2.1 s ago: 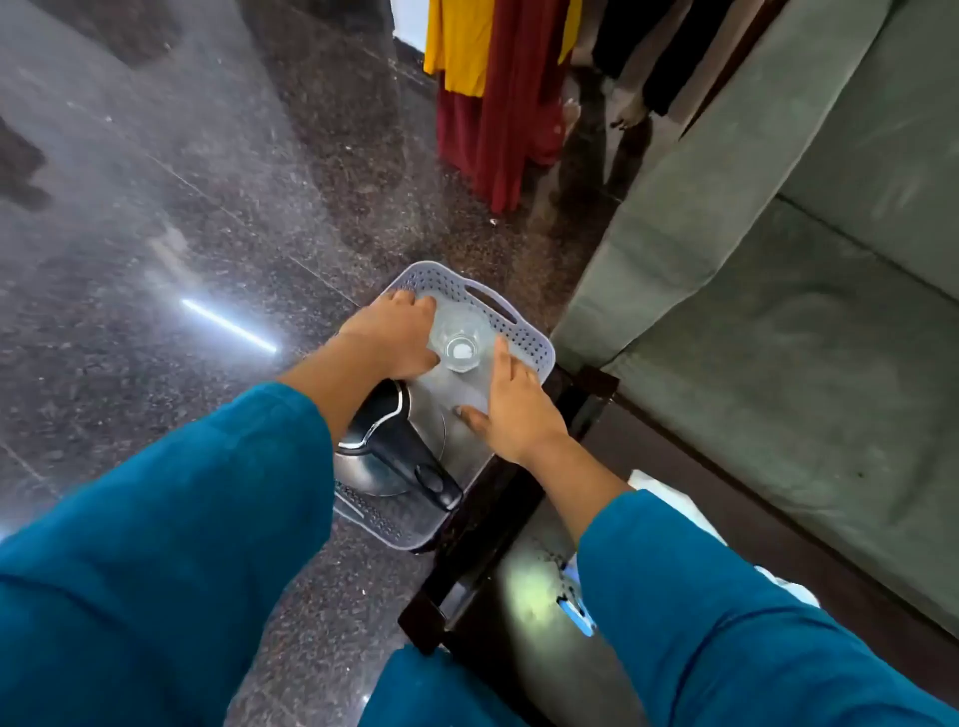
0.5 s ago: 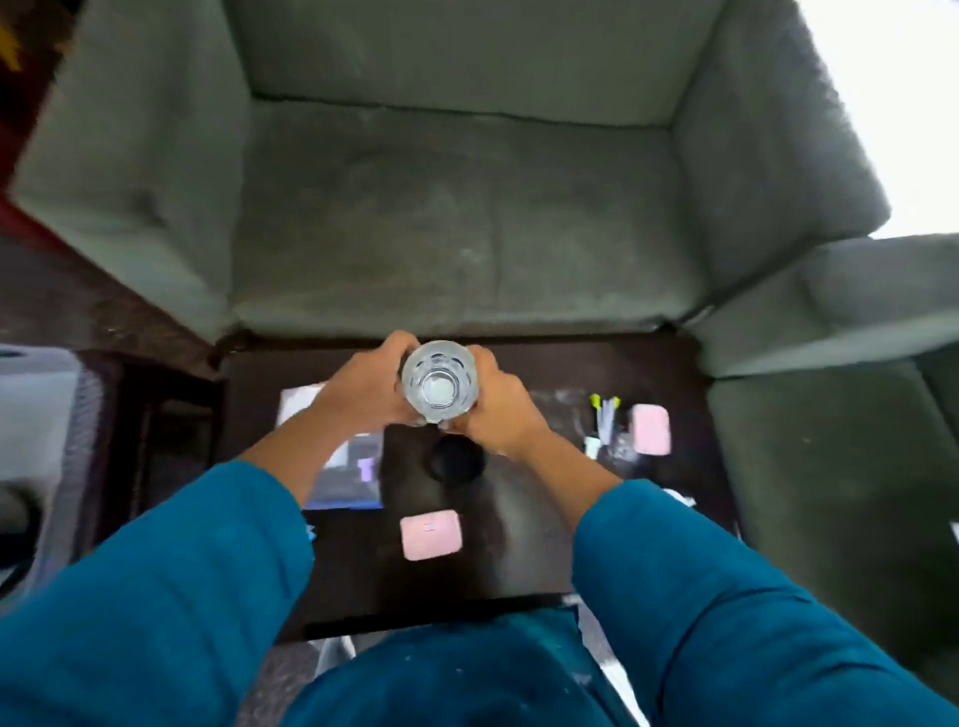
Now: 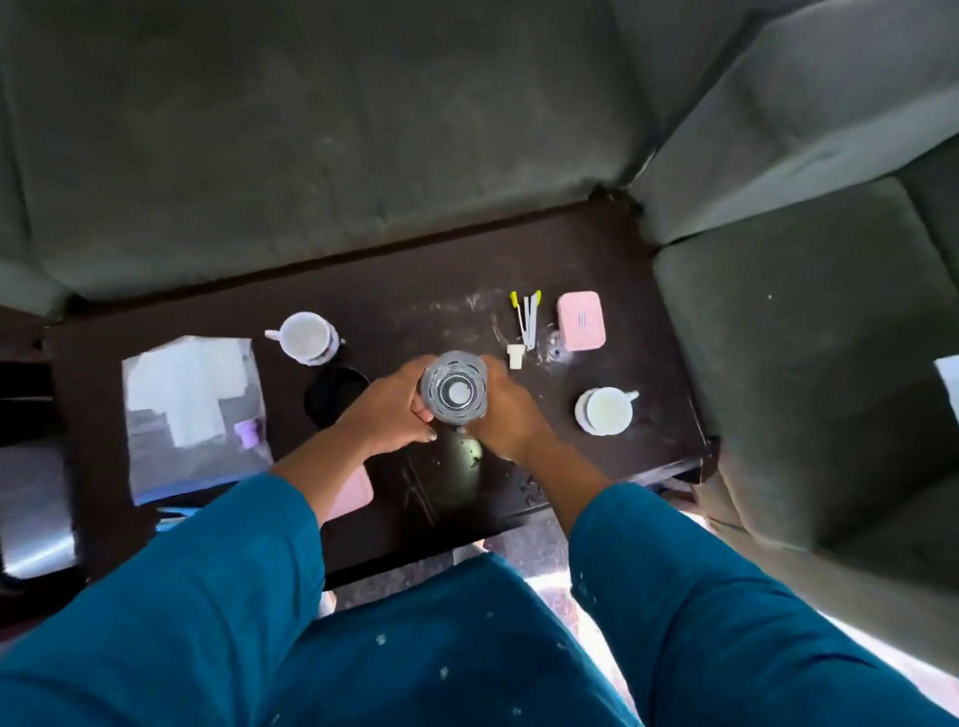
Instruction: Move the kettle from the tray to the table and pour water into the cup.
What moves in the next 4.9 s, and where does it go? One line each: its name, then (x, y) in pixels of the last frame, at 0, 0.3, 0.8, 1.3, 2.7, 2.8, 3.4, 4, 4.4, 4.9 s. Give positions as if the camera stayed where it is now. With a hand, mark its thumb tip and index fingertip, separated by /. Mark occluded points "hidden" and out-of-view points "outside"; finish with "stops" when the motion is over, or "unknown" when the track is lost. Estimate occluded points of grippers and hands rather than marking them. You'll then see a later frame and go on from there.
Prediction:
clear drinking glass: (456, 387) (444, 378) (441, 369) stops
steel kettle with black lid and handle: outside outside outside outside outside outside outside (442, 407) (510, 440) (502, 452)
left hand: (434, 440)/(440, 365) (429, 430)/(425, 353) (428, 404)/(418, 330) (223, 409)/(166, 324) outside outside outside (363, 530)/(359, 366) (435, 387)/(407, 324) (446, 400)/(417, 335)
right hand: (459, 428)/(474, 368) (450, 419)/(456, 359) (449, 407)/(473, 320) (201, 398)/(217, 279) outside outside outside (477, 535)/(502, 519) (562, 520)/(584, 492) (538, 487)/(545, 454)

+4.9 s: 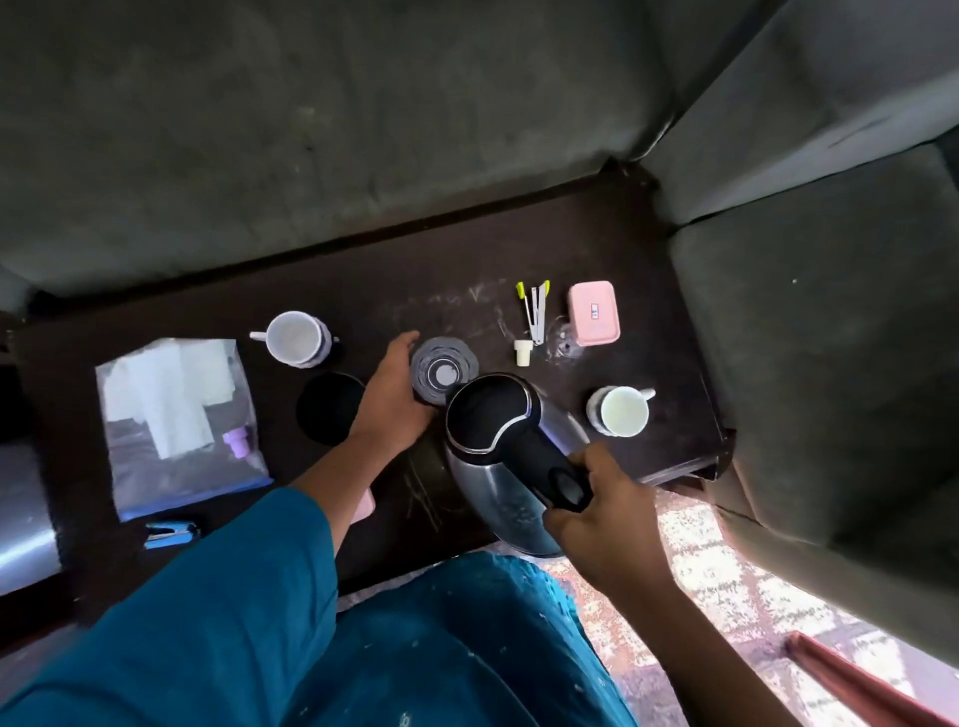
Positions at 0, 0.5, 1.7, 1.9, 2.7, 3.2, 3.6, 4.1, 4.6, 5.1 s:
steel kettle with black lid and handle: (509, 457) (514, 451) (486, 454) (490, 455) (489, 463) (496, 471) stops
left hand: (450, 409)/(417, 337) (443, 393)/(416, 330) (440, 401)/(412, 336) (440, 402)/(414, 338) (443, 403)/(415, 341) (441, 408)/(411, 336) (451, 407)/(413, 341) (443, 418)/(418, 347) (441, 421)/(414, 349) (421, 431)/(438, 385)
right hand: (555, 513)/(562, 477) (531, 468)/(550, 447) (489, 420)/(520, 415) (494, 421)/(523, 418) (479, 431)/(520, 423) (496, 432)/(529, 420) (504, 459)/(541, 444) (486, 445)/(528, 429) (481, 431)/(520, 414) (513, 523)/(548, 488)

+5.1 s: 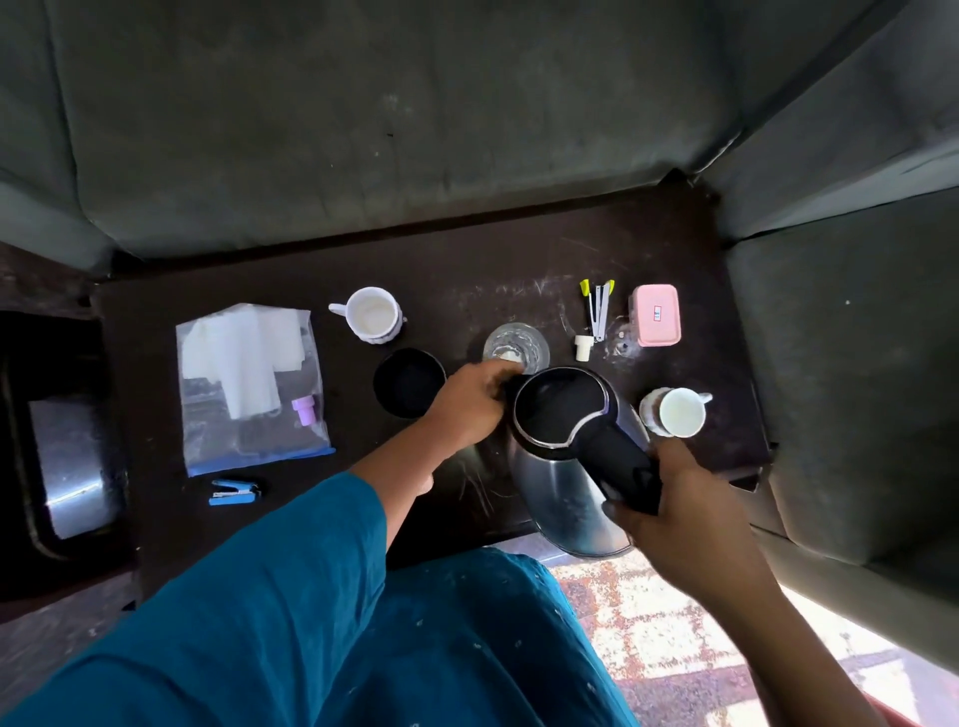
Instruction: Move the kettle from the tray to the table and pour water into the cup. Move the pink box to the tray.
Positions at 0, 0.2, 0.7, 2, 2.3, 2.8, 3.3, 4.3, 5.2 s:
steel kettle with black lid and handle: (574, 457) (571, 470) (393, 444) outside outside outside stops
left hand: (499, 410)/(516, 368) (486, 425)/(505, 386) (187, 452)/(202, 380) outside outside outside (130, 410)/(131, 350) (456, 433)/(456, 399) (666, 345)/(631, 301)
right hand: (604, 498)/(644, 466) (609, 545)/(646, 510) (377, 614)/(408, 565) outside outside outside (118, 512)/(102, 402) (490, 435)/(498, 409) (646, 354)/(652, 314)

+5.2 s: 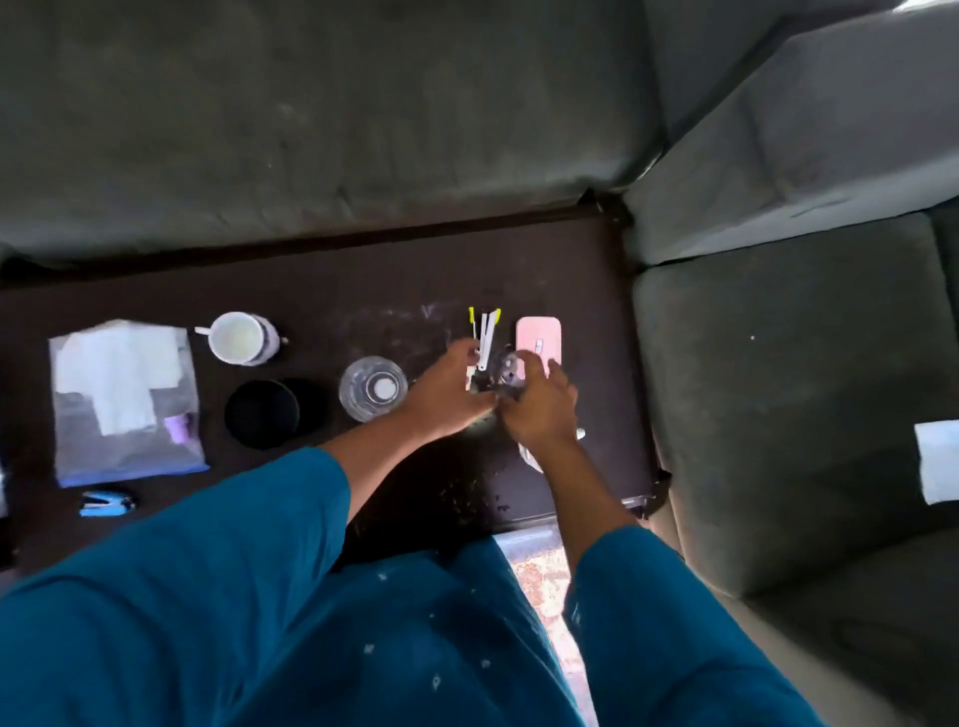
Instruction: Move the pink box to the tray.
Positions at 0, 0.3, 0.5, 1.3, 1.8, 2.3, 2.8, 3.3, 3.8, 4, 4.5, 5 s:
small box with pink lid: (538, 342) (541, 339) (543, 336) (270, 408) (224, 478) (145, 473) outside outside outside outside outside outside
small box with pink lid: (199, 525) (199, 525) (199, 525) (199, 525) (199, 525) (118, 530) outside outside outside outside outside outside
left hand: (501, 396)/(481, 345) (517, 377)/(502, 334) (508, 377)/(498, 330) (266, 471)/(241, 424) (242, 530)/(232, 473) (185, 529)/(163, 478) outside outside outside outside outside outside
right hand: (502, 396)/(518, 353) (508, 373)/(510, 329) (516, 363)/(524, 333) (280, 456)/(227, 378) (214, 520)/(173, 462) (130, 519)/(80, 455) outside outside outside outside outside outside

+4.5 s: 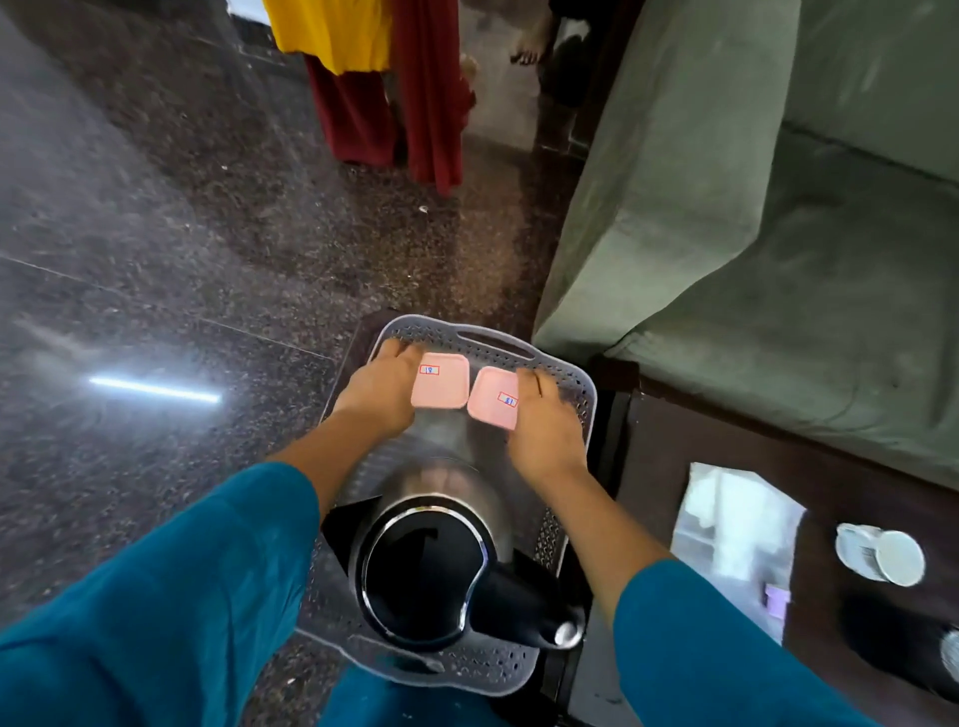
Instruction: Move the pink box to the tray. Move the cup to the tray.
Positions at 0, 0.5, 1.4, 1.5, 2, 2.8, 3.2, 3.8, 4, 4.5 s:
left hand: (403, 409)/(417, 348) (395, 388)/(414, 338) (431, 469)/(426, 473) (418, 468)/(417, 469) (477, 484)/(479, 457) outside outside outside outside outside
right hand: (518, 432)/(522, 370) (527, 427)/(536, 363) (458, 487)/(449, 484) (460, 490)/(447, 481) (487, 455)/(482, 448) outside outside outside outside outside

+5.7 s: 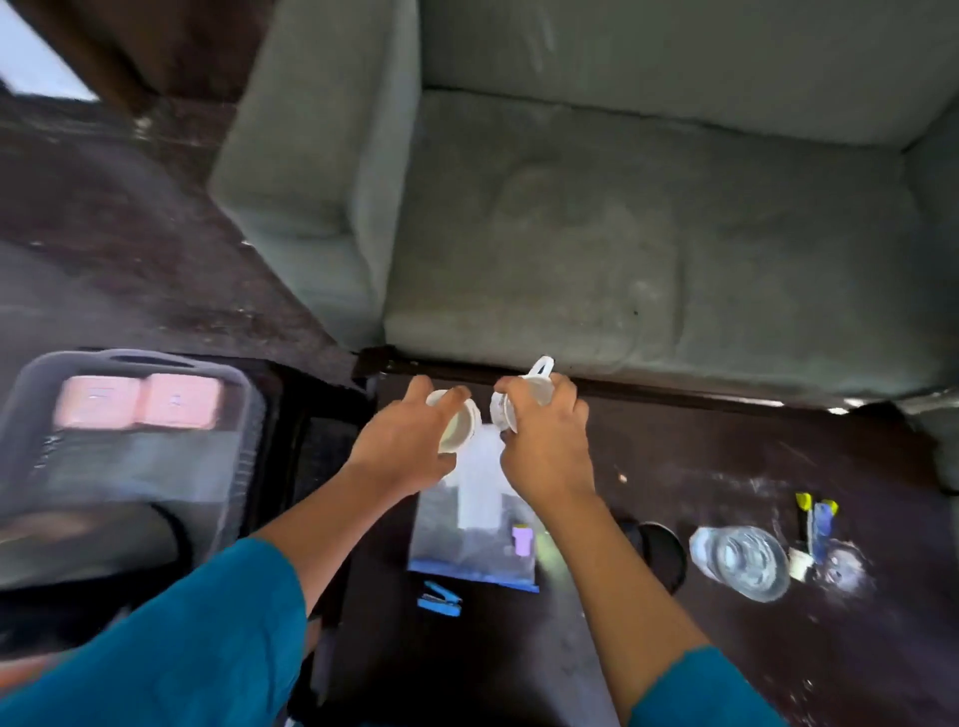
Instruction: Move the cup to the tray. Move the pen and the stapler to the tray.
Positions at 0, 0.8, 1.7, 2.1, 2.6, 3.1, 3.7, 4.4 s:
white cup with handle: (523, 400) (125, 437) (126, 455) (138, 456) (138, 456) hidden hidden hidden
white cup with handle: (451, 420) (17, 434) (22, 469) (14, 481) (1, 501) hidden hidden hidden
bunch of pens with yellow caps: (815, 523) (815, 523) (815, 523) (815, 523) (815, 523) (815, 523) (817, 518) (831, 491)
left hand: (449, 457)/(462, 392) (43, 474)/(56, 392) (66, 485)/(96, 430) (85, 475)/(117, 416) (349, 512)/(374, 448) (756, 609)/(781, 547) (790, 544)/(795, 497) (748, 536)/(754, 483)
right hand: (521, 437)/(498, 383) (147, 456)/(87, 410) (115, 469)/(95, 465) (152, 471)/(117, 422) (375, 509)/(377, 443) (792, 602)/(801, 566) (791, 534)/(792, 517) (817, 522)/(805, 486)

